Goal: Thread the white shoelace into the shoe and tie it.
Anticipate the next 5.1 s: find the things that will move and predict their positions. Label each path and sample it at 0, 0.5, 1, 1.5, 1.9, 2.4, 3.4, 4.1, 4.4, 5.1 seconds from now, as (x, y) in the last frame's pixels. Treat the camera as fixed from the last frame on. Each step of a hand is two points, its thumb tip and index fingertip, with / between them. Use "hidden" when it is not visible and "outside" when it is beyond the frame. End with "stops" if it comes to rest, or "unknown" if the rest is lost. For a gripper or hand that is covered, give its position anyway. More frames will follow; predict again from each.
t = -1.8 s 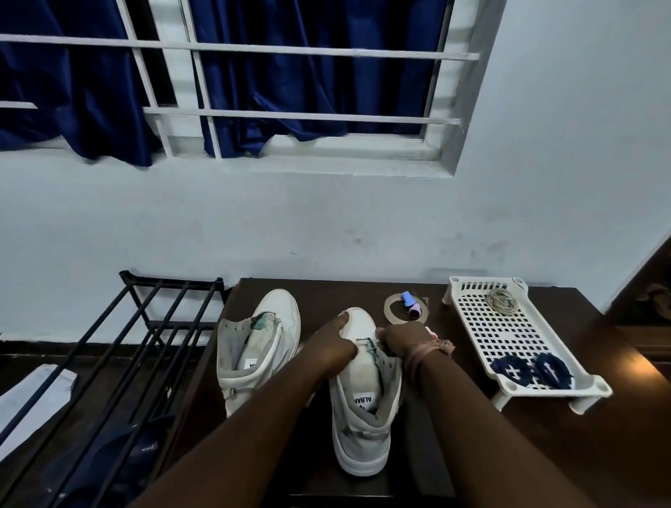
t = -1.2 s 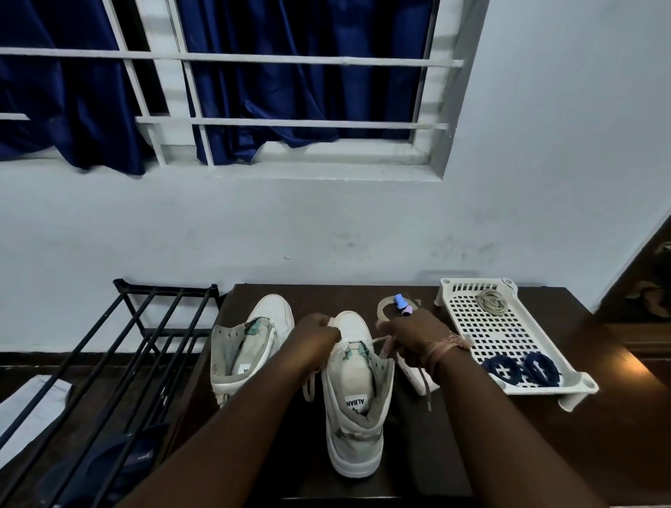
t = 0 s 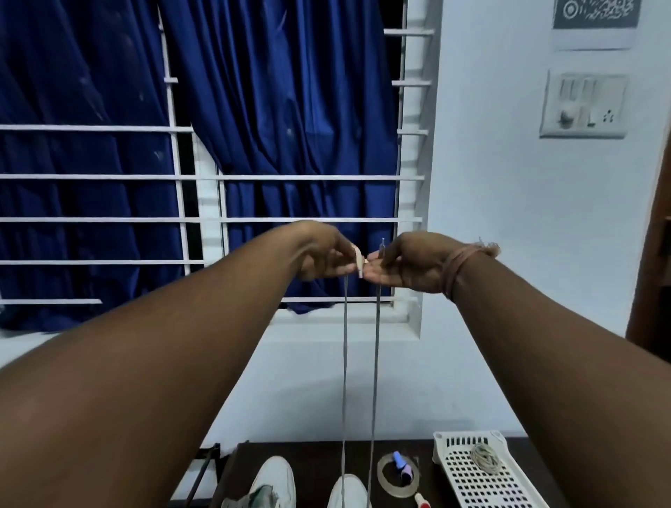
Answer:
white shoelace: (375, 377) (369, 365) (364, 410) (360, 486) (371, 498) outside (366, 369) (363, 359) (362, 361) (368, 421)
left hand: (346, 257)/(359, 257) (352, 237)/(353, 243) (329, 338)/(336, 342) (348, 495)/(347, 503) outside (344, 505)/outside (342, 238)/(350, 239) (347, 234)/(348, 230) (342, 231)/(347, 230) (341, 319)/(344, 318)
right hand: (386, 265)/(365, 265) (367, 247)/(367, 251) (365, 330)/(369, 340) (371, 494)/(373, 501) outside (380, 497)/outside (365, 240)/(360, 236) (362, 223)/(356, 225) (360, 223)/(354, 226) (370, 302)/(364, 309)

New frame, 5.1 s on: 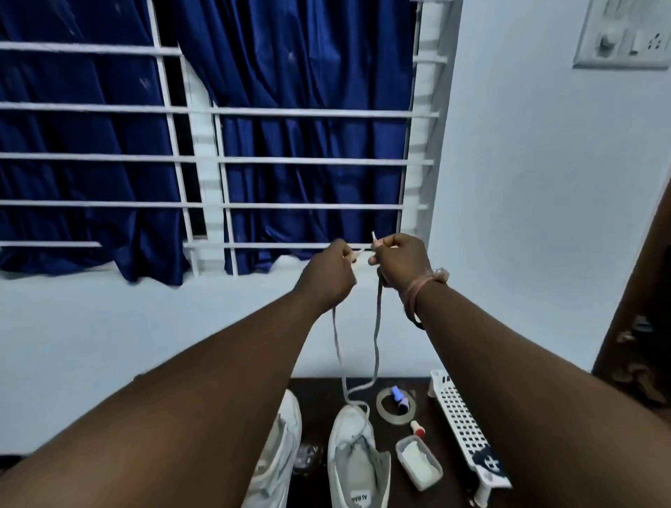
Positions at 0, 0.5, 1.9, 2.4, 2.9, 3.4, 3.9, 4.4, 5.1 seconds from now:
white shoelace: (374, 361) (354, 414) (352, 425) (350, 428) (339, 445) (336, 445) (343, 449) (338, 448) (350, 428)
white high-top sneaker: (358, 464) (358, 464) (355, 486) (354, 493) (354, 492) (355, 494) (356, 499) stops
left hand: (348, 265)/(352, 264) (327, 418)/(326, 418) (328, 476)/(346, 466) (343, 465)/(347, 475) (311, 417)/(319, 414) (329, 389)/(332, 409) (335, 446)/(323, 466) (336, 430)/(327, 438) (349, 430)/(352, 438)
right hand: (378, 248)/(373, 254) (368, 424)/(367, 435) (357, 452)/(363, 468) (349, 456)/(349, 463) (380, 465)/(383, 452) (379, 462)/(383, 447) (378, 468)/(383, 448) (379, 462)/(384, 446) (366, 454)/(378, 462)

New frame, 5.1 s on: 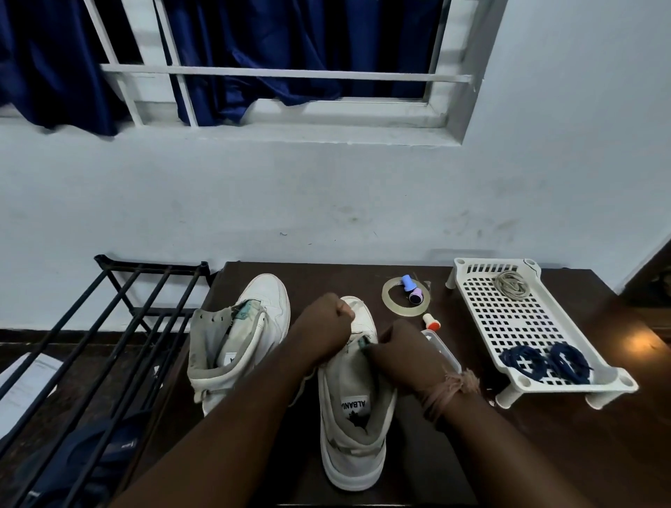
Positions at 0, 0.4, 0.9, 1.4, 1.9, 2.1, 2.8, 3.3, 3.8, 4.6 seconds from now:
white shoelace: (348, 314) (307, 354) (315, 332) (304, 323) (351, 329) (355, 324) (371, 334) (372, 344) stops
left hand: (346, 317)/(350, 325) (365, 239)/(383, 241) (330, 271)/(351, 275) (231, 262)/(246, 255) (345, 321)/(355, 314) (326, 313)/(335, 309) (357, 321)/(358, 328) (364, 337)/(360, 342) (368, 338)/(360, 345) (368, 339)/(361, 330)
right hand: (367, 345)/(382, 354) (384, 258)/(347, 291) (367, 260)/(357, 265) (412, 304)/(410, 316) (362, 326)/(354, 330) (379, 331)/(374, 333) (368, 342)/(376, 339) (387, 356)/(383, 353) (382, 352)/(377, 351) (383, 350)/(376, 357)

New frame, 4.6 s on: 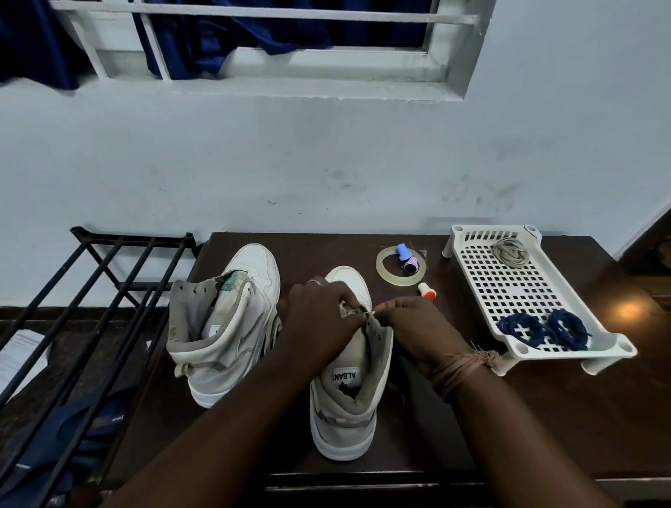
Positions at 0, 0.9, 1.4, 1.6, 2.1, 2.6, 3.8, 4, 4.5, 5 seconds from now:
white shoelace: (362, 312) (351, 312) (358, 314) (350, 313) (352, 311) (350, 313) (392, 316) (389, 314) (312, 308) (307, 308)
left hand: (361, 308)/(353, 299) (341, 314)/(323, 311) (334, 311)/(319, 319) (332, 311)/(319, 320) (333, 319)/(324, 332) (334, 294)/(328, 321) (348, 287)/(333, 298) (348, 317)/(335, 328) (332, 324)/(330, 332) (324, 331)/(332, 333)
right hand: (376, 319)/(369, 327) (381, 302)/(408, 332) (394, 299)/(405, 293) (379, 318)/(380, 332) (373, 321)/(371, 311) (374, 303)/(398, 330) (416, 324)/(420, 332) (417, 310)/(413, 304) (352, 319)/(340, 322) (343, 315)/(339, 326)

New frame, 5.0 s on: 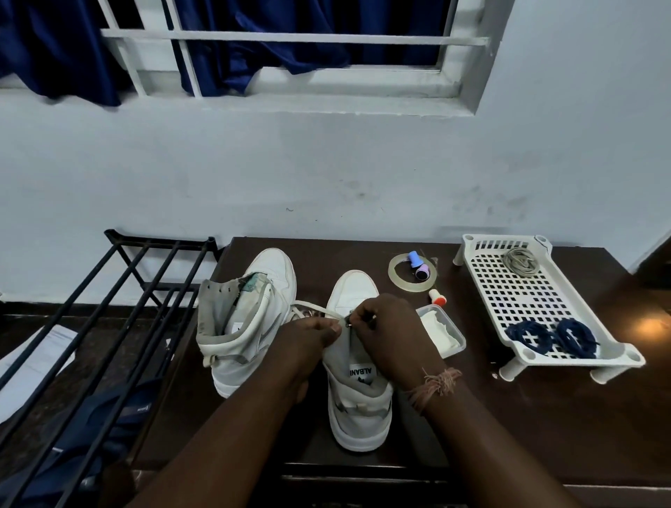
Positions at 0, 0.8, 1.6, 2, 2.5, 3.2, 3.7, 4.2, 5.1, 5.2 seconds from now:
white shoelace: (323, 310) (322, 308) (341, 310) (343, 309) (335, 308) (359, 313) (326, 307) (344, 304) (357, 286) (357, 290)
left hand: (338, 332)/(346, 334) (343, 323)/(352, 330) (342, 309)/(324, 336) (337, 299)/(320, 315) (314, 265)/(316, 296) (335, 315)/(332, 318) (339, 255)/(352, 250) (309, 229)/(325, 214) (327, 272)/(331, 275) (329, 279)/(336, 264)
right hand: (356, 318)/(353, 328) (355, 320)/(355, 318) (383, 325)/(392, 317) (382, 322)/(392, 316) (388, 325)/(395, 317) (376, 310)/(388, 316) (364, 267)/(359, 298) (375, 250)/(359, 272) (389, 291)/(382, 296) (395, 293)/(377, 291)

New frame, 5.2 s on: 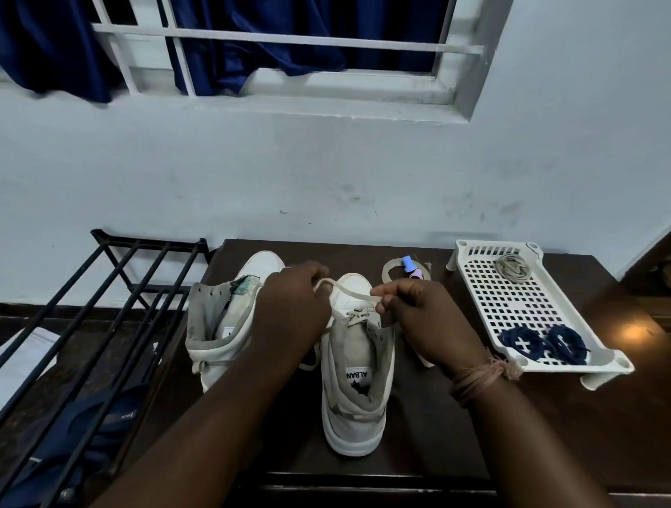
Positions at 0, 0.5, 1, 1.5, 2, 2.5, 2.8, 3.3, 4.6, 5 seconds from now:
white shoelace: (351, 293) (368, 320) (373, 325) (374, 326) (364, 322) (365, 319) (387, 324) (386, 316) (361, 318) (362, 318)
left hand: (323, 282)/(330, 267) (358, 302)/(358, 304) (366, 315)/(360, 317) (369, 318)/(369, 320) (361, 328)/(338, 300) (352, 328)/(329, 301) (348, 329)/(328, 301) (350, 329)/(328, 301) (338, 308)/(328, 326) (322, 304)/(313, 321)
right hand: (389, 297)/(372, 295) (370, 324)/(378, 336) (385, 333)/(381, 334) (380, 335)/(369, 336) (406, 302)/(403, 298) (393, 296)/(408, 320) (409, 282)/(422, 303) (420, 277)/(422, 291) (390, 322)/(405, 344) (404, 322)/(419, 345)

